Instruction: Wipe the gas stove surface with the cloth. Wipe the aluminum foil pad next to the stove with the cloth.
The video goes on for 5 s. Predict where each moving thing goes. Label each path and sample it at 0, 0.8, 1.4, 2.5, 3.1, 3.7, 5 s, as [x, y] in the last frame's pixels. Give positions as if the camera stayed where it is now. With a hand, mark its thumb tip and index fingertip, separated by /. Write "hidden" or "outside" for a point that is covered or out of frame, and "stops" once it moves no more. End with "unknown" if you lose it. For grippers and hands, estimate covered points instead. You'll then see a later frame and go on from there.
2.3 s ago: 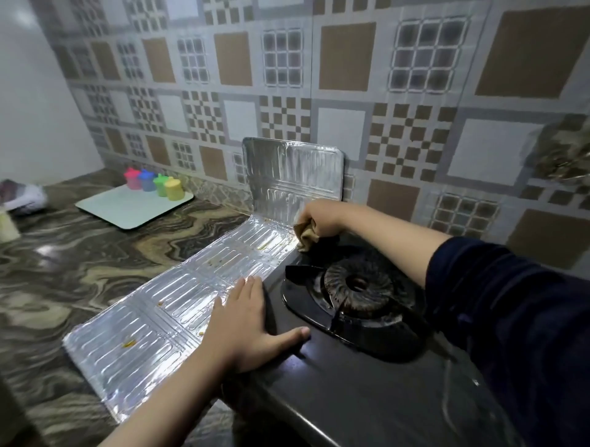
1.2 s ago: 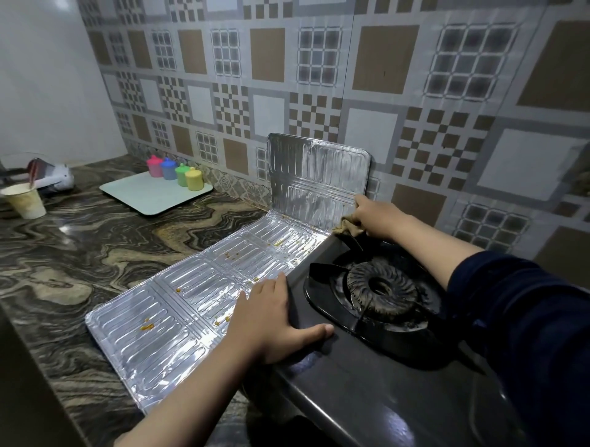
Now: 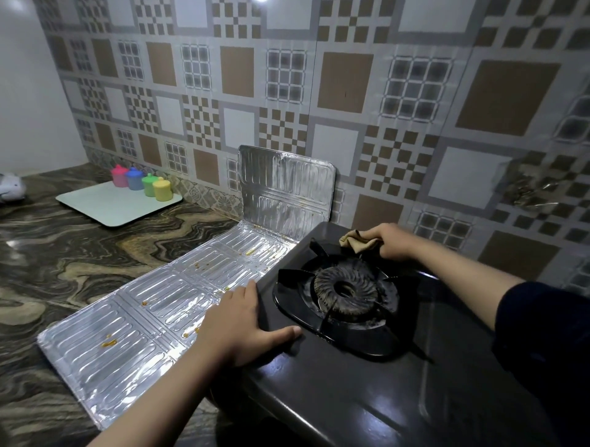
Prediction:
brown cleaning cloth: [358, 241] [357, 244] [410, 264] [293, 264] [108, 290] [92, 340] [128, 299]
ribbed aluminum foil pad: [210, 267] [210, 267] [210, 267] [210, 267] [210, 267] [209, 280] [222, 297]
left hand: [300, 334]/[256, 275] [302, 333]/[256, 277] [299, 332]/[256, 292] [270, 314]/[242, 281] [58, 383]/[50, 325] [79, 390]/[52, 332] [120, 391]/[93, 327]
right hand: [384, 248]/[351, 236] [380, 250]/[353, 245] [433, 273]/[419, 276] [304, 252]/[296, 254] [107, 282]/[95, 290] [106, 354]/[80, 327] [143, 293]/[123, 304]

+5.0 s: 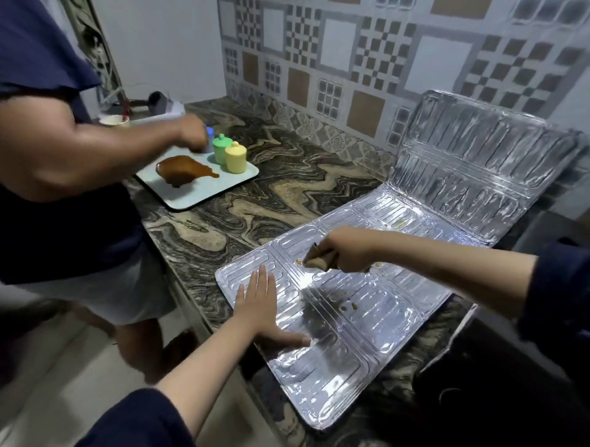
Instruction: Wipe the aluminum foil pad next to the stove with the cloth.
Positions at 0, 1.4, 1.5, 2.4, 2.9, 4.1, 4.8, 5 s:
brown cleaning cloth: [320, 257] [353, 364] [349, 356] [275, 261] [285, 266] [318, 237] [284, 250] [287, 249]
ribbed aluminum foil pad: [392, 272] [359, 271] [358, 272] [352, 284] [363, 287] [354, 271] [338, 284] [340, 286]
left hand: [307, 345]/[271, 271] [282, 362]/[241, 284] [282, 362]/[241, 284] [309, 334]/[261, 267] [312, 329]/[262, 266] [292, 344]/[248, 275] [310, 294]/[274, 258] [311, 295]/[275, 259]
right hand: [338, 256]/[311, 260] [367, 346]/[346, 363] [364, 322]/[348, 343] [290, 261]/[271, 253] [306, 272]/[285, 266] [331, 236]/[313, 238] [303, 258]/[287, 246] [305, 259]/[291, 250]

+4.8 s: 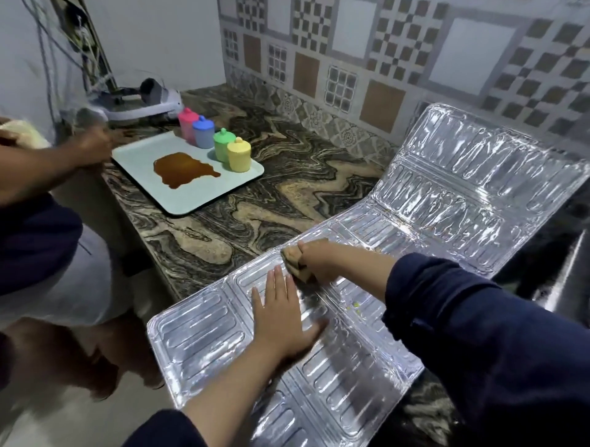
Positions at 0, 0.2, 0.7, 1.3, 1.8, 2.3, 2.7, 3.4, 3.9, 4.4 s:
brown cleaning cloth: [297, 263] [299, 261] [346, 309] [411, 329] [327, 263] [327, 257] [343, 269] [407, 331] [387, 266] [357, 242]
ribbed aluminum foil pad: [355, 300] [358, 301] [351, 288] [353, 290] [351, 300] [356, 304] [351, 306] [354, 300] [359, 292] [352, 291]
left hand: [328, 316]/[286, 272] [330, 317]/[286, 272] [329, 313]/[283, 270] [330, 317]/[286, 270] [323, 330]/[278, 278] [342, 304]/[298, 262] stops
right hand: [318, 272]/[299, 257] [320, 273]/[304, 261] [374, 317]/[357, 310] [421, 311]/[417, 330] [347, 272]/[320, 249] [352, 268]/[318, 246] [366, 272]/[346, 272] [436, 312]/[401, 327] [395, 261]/[385, 260] [334, 266]/[338, 239]

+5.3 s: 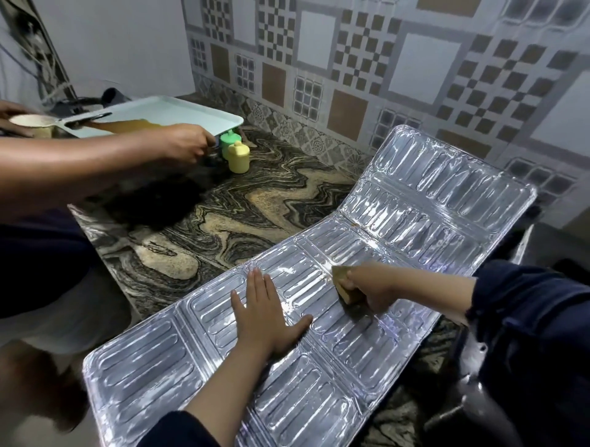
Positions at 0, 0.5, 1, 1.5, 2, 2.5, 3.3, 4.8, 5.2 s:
brown cleaning cloth: [348, 285] [408, 344] [368, 272] [317, 251] [282, 257] [324, 301] [368, 339] [363, 303] [392, 335]
ribbed aluminum foil pad: [323, 304] [327, 309] [248, 355] [239, 350] [241, 339] [235, 343] [236, 342] [227, 346] [229, 349]
left hand: [311, 313]/[263, 272] [312, 320]/[263, 276] [258, 350]/[209, 297] [303, 323]/[268, 278] stops
right hand: [371, 302]/[346, 286] [429, 329]/[411, 342] [369, 266]/[363, 260] [318, 243]/[301, 244] [298, 276]/[270, 250] [349, 311]/[308, 297] [395, 314]/[371, 341] [393, 318]/[369, 309] [416, 332]/[406, 342]

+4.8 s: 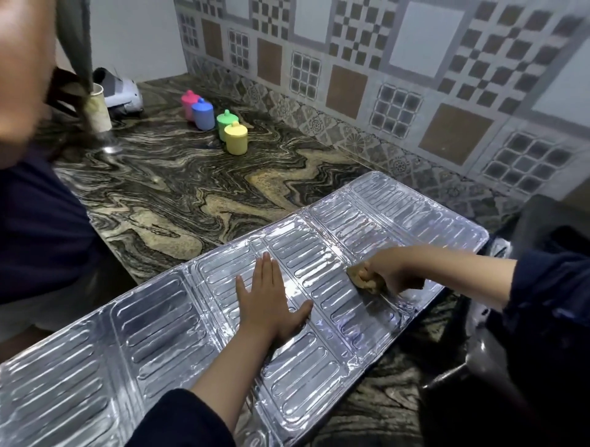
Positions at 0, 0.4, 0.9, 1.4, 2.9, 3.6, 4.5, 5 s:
brown cleaning cloth: [366, 278] [395, 307] [370, 254] [292, 250] [373, 334] [344, 226] [295, 247] [350, 300]
ribbed aluminum foil pad: [235, 323] [238, 324] [208, 349] [165, 389] [185, 356] [181, 345] [163, 371] [164, 365]
left hand: [311, 298]/[272, 258] [312, 298]/[273, 258] [278, 317]/[238, 272] [249, 348]/[208, 295] [298, 289]/[267, 257] [290, 310]/[260, 269] [315, 309]/[278, 269] [315, 310]/[276, 268]
right hand: [396, 291]/[372, 284] [419, 303]/[408, 314] [390, 238]/[377, 266] [301, 255]/[283, 243] [394, 322]/[388, 349] [365, 218]/[350, 242] [316, 265]/[287, 239] [375, 294]/[355, 309]

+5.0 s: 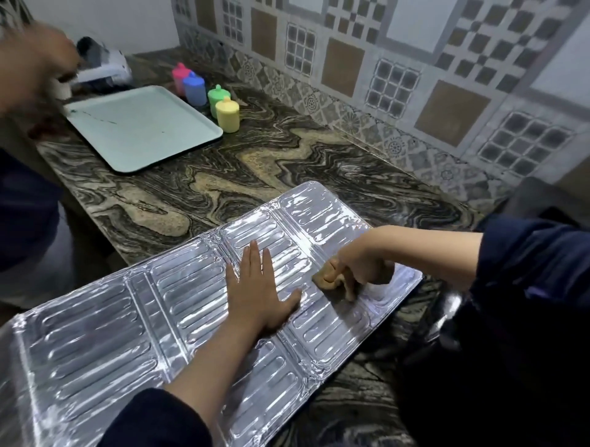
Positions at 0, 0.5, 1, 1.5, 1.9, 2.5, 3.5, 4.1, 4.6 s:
brown cleaning cloth: [336, 278] [345, 268] [356, 257] [275, 231] [312, 205] [354, 242] [343, 246] [381, 290] [380, 238]
ribbed aluminum foil pad: [147, 336] [147, 340] [148, 335] [147, 325] [149, 324] [154, 330] [167, 325] [173, 308] [211, 270]
left hand: [300, 287]/[264, 246] [300, 286]/[263, 245] [300, 286]/[264, 246] [299, 285]/[265, 245] [300, 285]/[263, 244] [300, 284]/[260, 245] [303, 267]/[259, 236] [307, 264]/[268, 230] [339, 232]/[303, 205]

